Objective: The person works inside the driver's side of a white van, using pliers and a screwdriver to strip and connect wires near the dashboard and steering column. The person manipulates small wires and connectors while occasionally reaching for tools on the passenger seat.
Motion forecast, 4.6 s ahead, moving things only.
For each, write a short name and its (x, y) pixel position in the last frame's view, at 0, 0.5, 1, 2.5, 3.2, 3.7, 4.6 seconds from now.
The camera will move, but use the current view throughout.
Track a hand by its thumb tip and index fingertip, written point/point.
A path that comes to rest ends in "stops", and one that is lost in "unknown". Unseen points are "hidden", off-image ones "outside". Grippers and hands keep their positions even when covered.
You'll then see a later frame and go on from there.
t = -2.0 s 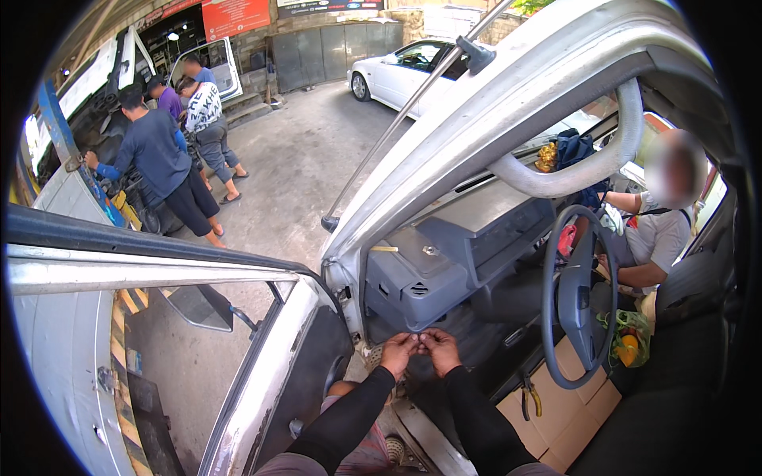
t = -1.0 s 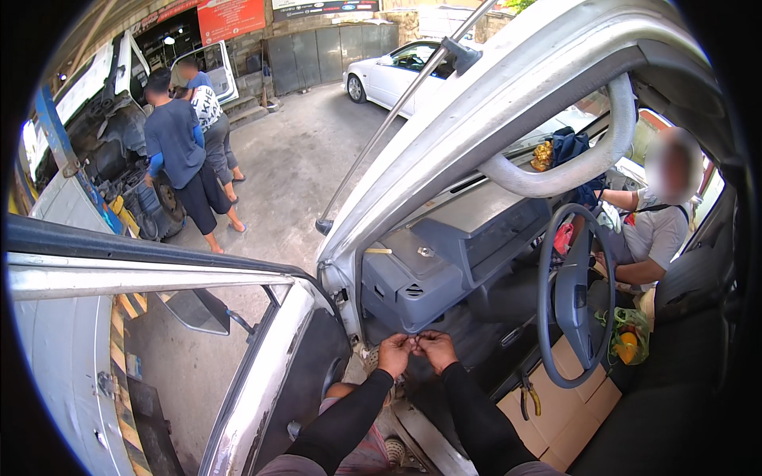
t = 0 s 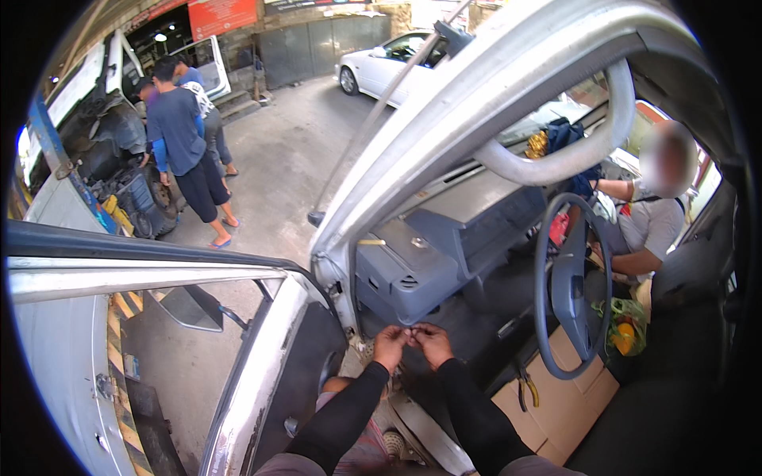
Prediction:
small black and metal switch: (410, 334) (407, 335) (415, 331) (406, 328) hidden hidden (395, 371)
left hand: (406, 330)/(407, 332) (404, 332)/(404, 332) (413, 328)/(413, 329) (398, 333)/(397, 327) (390, 382)/(390, 376) (406, 336)/(412, 328) (388, 379)/(392, 365)
right hand: (413, 330)/(411, 328) (412, 332)/(412, 327) (417, 331)/(415, 329) (421, 343)/(421, 333) (479, 389)/(482, 380) (485, 393)/(484, 386) (485, 387)/(484, 382)

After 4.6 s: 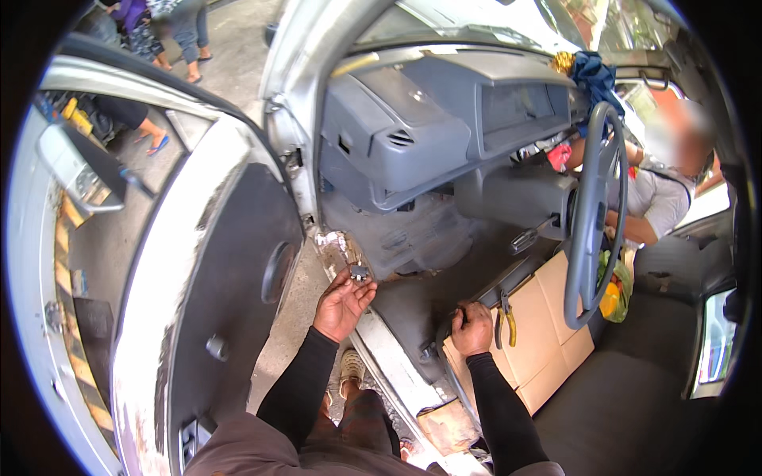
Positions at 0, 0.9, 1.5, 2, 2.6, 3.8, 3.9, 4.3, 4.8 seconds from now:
small black and metal switch: (358, 274) (301, 388) (321, 414) (324, 421) (318, 410) (488, 360) (486, 359) (490, 368) (490, 369)
left hand: (349, 282)/(355, 266) (289, 376)/(304, 359) (301, 395)/(319, 380) (311, 407)/(297, 368) (310, 408)/(309, 375) (332, 402)/(325, 385) (318, 401)/(311, 387) (284, 406)/(275, 396) (294, 462)/(285, 458)
right hand: (460, 311)/(461, 305) (328, 392)/(311, 354) (337, 404)/(322, 383) (348, 408)/(338, 389) (375, 392)/(370, 374) (481, 361)/(488, 346) (481, 361)/(488, 346) (479, 363)/(492, 343) (359, 398)/(350, 376)

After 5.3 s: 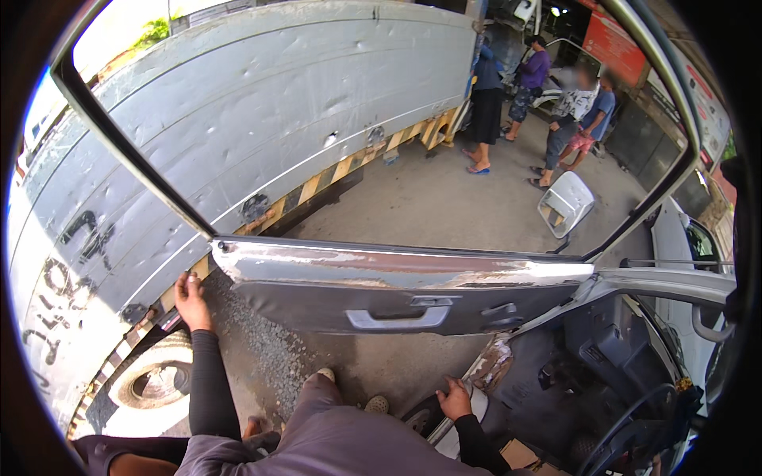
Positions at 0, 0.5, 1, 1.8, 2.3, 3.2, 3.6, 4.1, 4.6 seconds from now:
white van driver's door: (405, 276) (424, 276) (388, 296) (421, 396) (489, 367) hidden hidden hidden hidden
left hand: (191, 278)/(189, 273) (181, 202)/(235, 201) (174, 240)/(220, 277) outside (375, 302)/(390, 295) (370, 213)/(364, 216) (436, 179)/(434, 180) (475, 168)/(469, 170) (508, 176)/(503, 179)
right hand: (436, 394)/(443, 379) (386, 388)/(396, 374) (331, 390)/(348, 383) unknown

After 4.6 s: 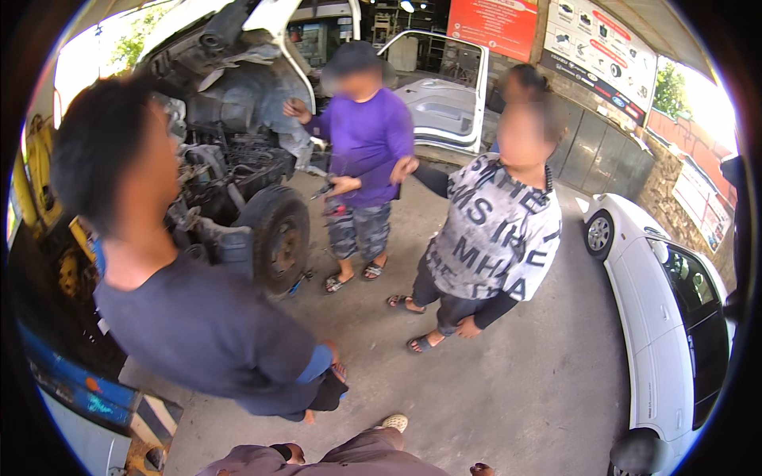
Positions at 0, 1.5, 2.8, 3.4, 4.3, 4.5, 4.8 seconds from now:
left hand: (302, 464)/(299, 462) (412, 411)/(399, 420) (395, 416)/(386, 419) (426, 442)/(419, 443) (408, 472)/(407, 468) (397, 463)/(394, 463) (411, 454)/(404, 458)
right hand: (465, 468)/(470, 463) (545, 249)/(547, 237) (507, 332)/(510, 321) (518, 382)/(523, 377) (485, 376)/(483, 367) (476, 372)/(473, 364) (473, 369)/(468, 365)

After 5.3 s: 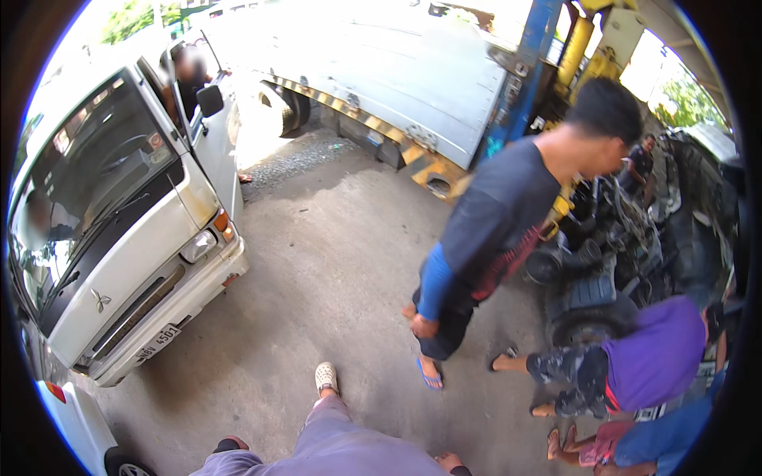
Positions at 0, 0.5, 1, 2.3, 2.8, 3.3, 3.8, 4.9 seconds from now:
white van driver's door: (214, 137) (214, 137) (214, 137) (207, 126) (214, 128) (220, 139) (249, 147) (291, 194)
left hand: (250, 448)/(246, 448) (254, 337)/(252, 339) (263, 285)/(260, 293) (213, 91)/(208, 90) (206, 91)/(202, 98) (232, 115)/(231, 116) (273, 120)/(274, 124) (295, 126)/(303, 126)
right hand: (432, 457)/(440, 455) (374, 318)/(380, 315) (378, 231)/(384, 233) (281, 115)/(281, 116) (220, 78)/(214, 88) (220, 74)/(211, 89) (247, 72)/(248, 78) (214, 151)/(211, 160)

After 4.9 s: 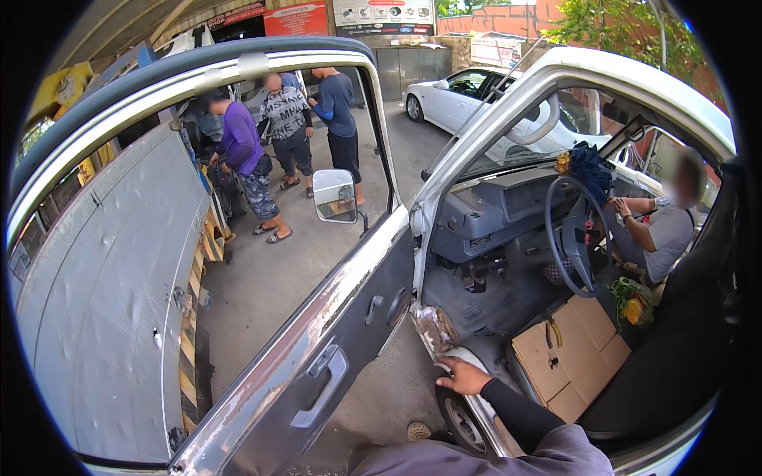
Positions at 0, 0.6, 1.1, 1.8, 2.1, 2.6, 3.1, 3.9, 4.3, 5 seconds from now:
black sleeved wire bundle: hidden hidden hidden hidden (447, 260) (452, 255) (465, 255) (460, 261) (459, 255) (454, 249)
left hand: (265, 458)/(254, 450) (318, 445)/(312, 437) (343, 434)/(346, 432) (408, 355)/(407, 348) (434, 265)/(435, 262) (456, 252)/(461, 253) (472, 254)/(475, 250) (462, 263)/(464, 261) (459, 261)/(461, 258) (456, 260)/(458, 254)
right hand: (438, 383)/(440, 360) (475, 342)/(479, 328) (485, 342)/(491, 338) (476, 329)/(476, 316) (500, 303)/(507, 294) (506, 299)/(514, 289) (502, 305)/(510, 294) (499, 295)/(502, 283) (479, 236)/(477, 233) (472, 231)/(471, 231)

